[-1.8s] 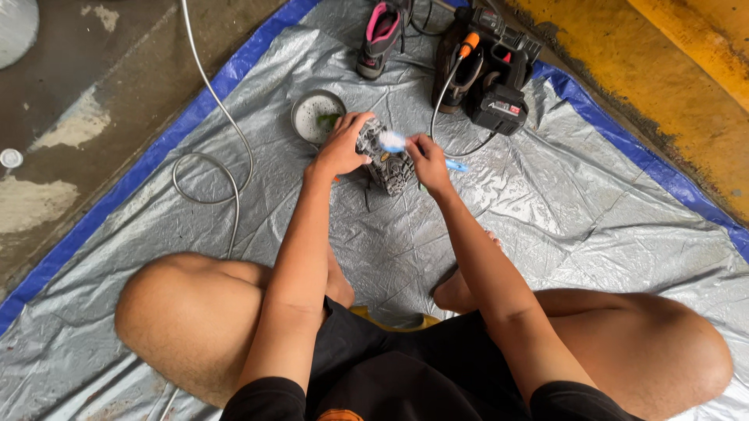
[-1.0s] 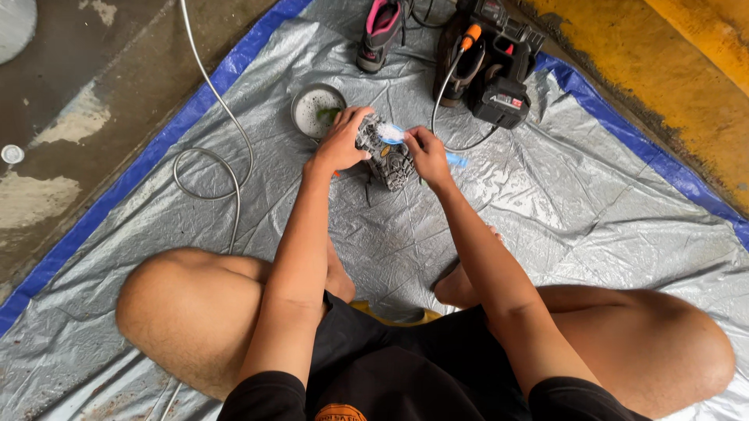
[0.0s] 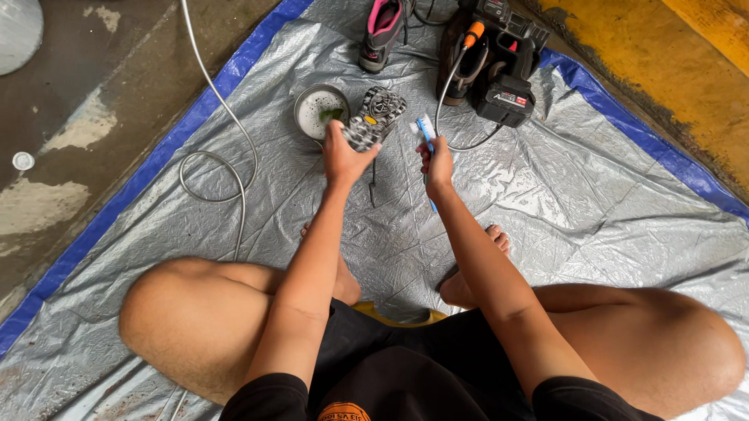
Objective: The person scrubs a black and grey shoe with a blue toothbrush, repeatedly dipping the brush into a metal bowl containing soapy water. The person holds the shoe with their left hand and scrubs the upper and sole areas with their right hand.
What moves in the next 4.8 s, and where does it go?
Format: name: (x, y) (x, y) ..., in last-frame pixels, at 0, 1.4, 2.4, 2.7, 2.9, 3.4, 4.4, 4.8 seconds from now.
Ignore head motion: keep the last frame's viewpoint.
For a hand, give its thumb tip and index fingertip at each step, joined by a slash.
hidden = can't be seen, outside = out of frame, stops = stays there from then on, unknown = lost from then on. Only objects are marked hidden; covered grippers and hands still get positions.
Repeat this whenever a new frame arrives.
black and grey shoe: (373, 119) (394, 149) (395, 150) (396, 152) (394, 153) (395, 152) stops
blue toothbrush: (432, 159) (436, 169) (435, 175) (434, 172) (433, 172) (431, 176) stops
left hand: (378, 151)/(344, 128) (394, 180)/(372, 150) (391, 182)/(371, 152) (391, 183)/(372, 153) (390, 184)/(373, 154) (385, 182)/(375, 152) stops
right hand: (430, 137)/(415, 149) (406, 161)/(407, 155) (403, 168)/(404, 163) (402, 168)/(401, 162) (399, 167)/(399, 161) (398, 172)/(397, 164) (402, 186)/(395, 171) (403, 186)/(396, 172)

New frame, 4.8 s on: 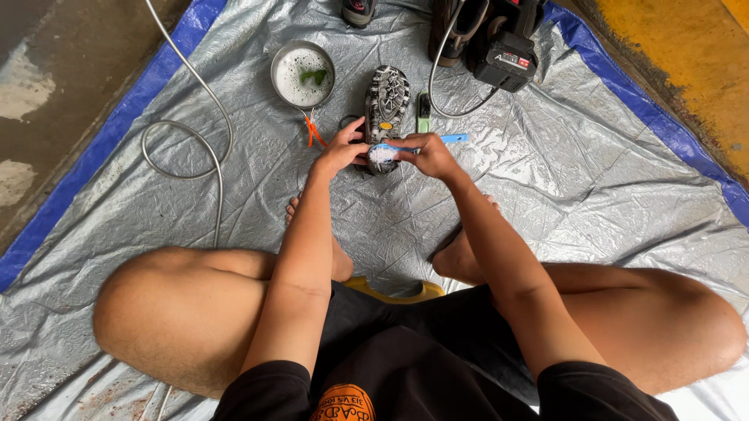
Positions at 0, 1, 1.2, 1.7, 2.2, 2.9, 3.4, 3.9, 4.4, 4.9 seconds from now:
left hand: (372, 146)/(364, 115) (367, 134)/(360, 117) (371, 137)/(366, 119) (367, 136)/(364, 116) (364, 138)/(361, 119) (360, 140)/(363, 126) (372, 160)/(365, 126) (372, 160)/(360, 127) stops
right hand: (392, 156)/(384, 141) (396, 132)/(398, 125) (398, 144)/(398, 138) (397, 146)/(396, 138) (393, 144)/(395, 137) (391, 139)/(393, 136) (384, 135)/(388, 129) (386, 141)/(387, 135) (381, 135)/(383, 130) (376, 131)/(379, 128)

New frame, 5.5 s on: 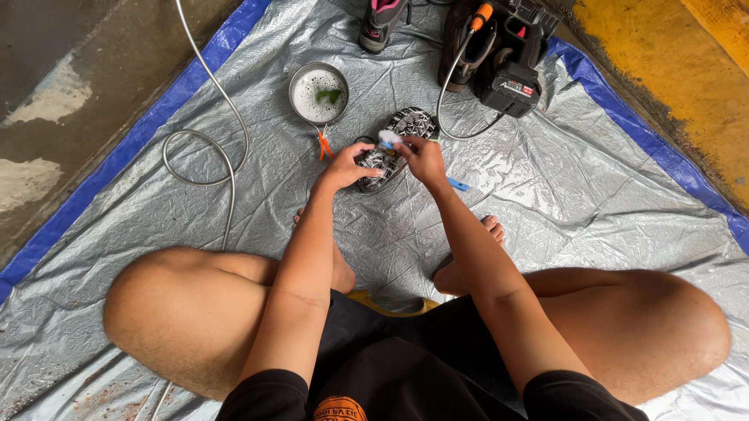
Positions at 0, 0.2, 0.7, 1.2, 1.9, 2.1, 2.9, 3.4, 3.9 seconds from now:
blue toothbrush: (423, 164) (420, 163) (413, 166) (421, 170) (435, 169) (436, 170) (432, 171) (429, 175) (421, 173)
right hand: (394, 146)/(397, 140) (392, 146)/(395, 139) (383, 152)/(385, 144) (388, 155)/(391, 148) (406, 155)/(409, 149) (408, 155)/(410, 149) (400, 159)/(400, 152) (397, 168)/(397, 159) (390, 166)/(390, 157)

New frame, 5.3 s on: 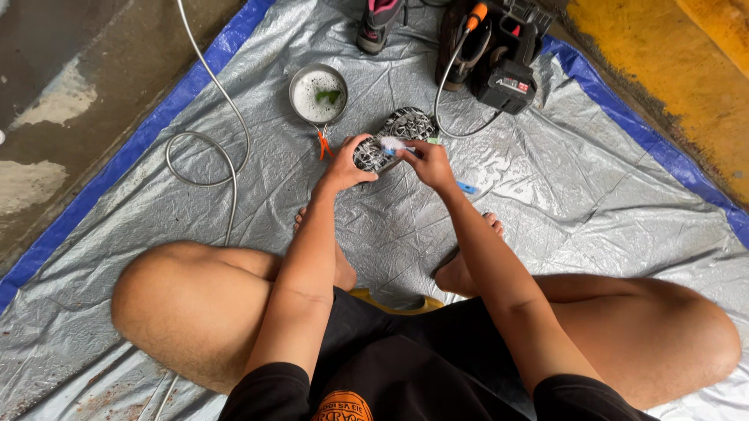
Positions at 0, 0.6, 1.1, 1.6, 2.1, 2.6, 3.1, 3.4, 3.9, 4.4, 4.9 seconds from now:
blue toothbrush: (427, 167) (415, 167) (424, 170) (420, 171) (417, 171) (412, 171) (417, 158) (422, 161) (413, 163) (414, 160) (420, 163)
left hand: (375, 181)/(370, 137) (374, 180)/(370, 137) (379, 182)/(366, 136) (379, 177)/(365, 137) (374, 175)/(361, 135) (377, 176)/(362, 137) (381, 159)/(353, 132) (382, 164)/(355, 135) (382, 170)/(358, 141) (381, 169)/(356, 130) (379, 164)/(362, 113)
right hand: (397, 153)/(400, 146) (382, 158)/(385, 149) (390, 160)/(395, 145) (387, 158)/(394, 144) (382, 159)/(385, 144) (375, 163)/(379, 148) (378, 144)/(385, 132) (382, 149)/(390, 136) (367, 158)/(373, 145) (376, 156)/(377, 142) (386, 148)/(390, 132)

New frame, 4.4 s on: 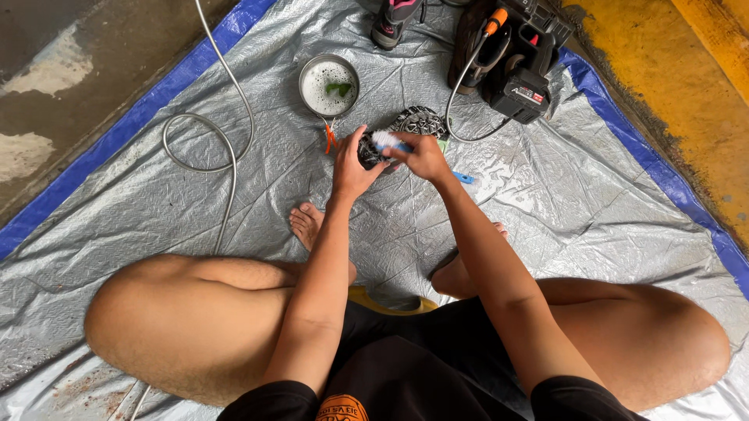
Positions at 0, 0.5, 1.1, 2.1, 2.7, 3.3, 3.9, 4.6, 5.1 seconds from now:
blue toothbrush: (421, 160) (427, 163) (414, 168) (405, 153) (420, 160) (423, 164) (426, 166) (434, 163) (429, 158)
left hand: (386, 166)/(364, 125) (385, 161)/(373, 108) (384, 156)/(380, 125) (384, 159)/(364, 108) stops
right hand: (382, 153)/(385, 138) (394, 146)/(398, 129) (413, 128)/(398, 144) (376, 139)/(383, 127) (383, 145)/(387, 131) (385, 144)/(390, 132) (392, 150)/(394, 139) (399, 142)/(405, 135) (395, 135)/(399, 127)

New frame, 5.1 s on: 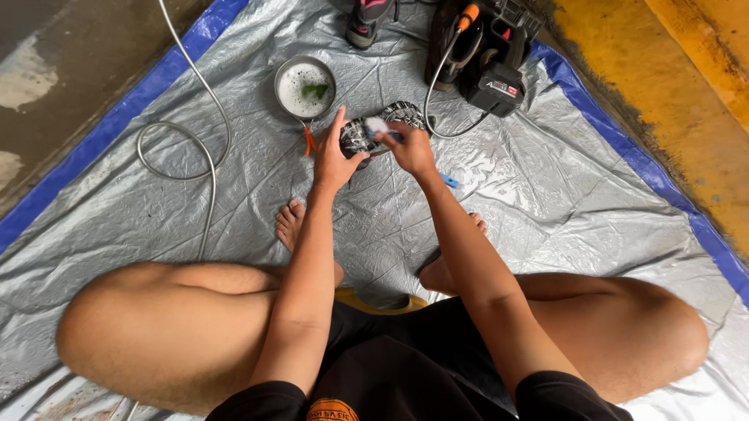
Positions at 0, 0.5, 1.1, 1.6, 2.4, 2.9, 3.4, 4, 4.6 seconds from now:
blue toothbrush: (411, 154) (396, 143) (404, 145) (407, 154) (407, 161) (414, 163) (408, 162) (404, 162) (416, 168)
left hand: (367, 157)/(342, 106) (366, 155)/(338, 104) (368, 155)/(339, 104) (367, 159)/(344, 107) (371, 172)/(353, 137) (371, 173)/(352, 139) (370, 172)/(351, 140) stops
right hand: (376, 133)/(380, 125) (358, 125)/(361, 113) (366, 125)/(370, 114) (370, 136)/(371, 125) (377, 141)/(382, 132) (381, 147)/(385, 139) (382, 138)/(386, 132) (373, 143)/(380, 135) (382, 153)/(386, 144)

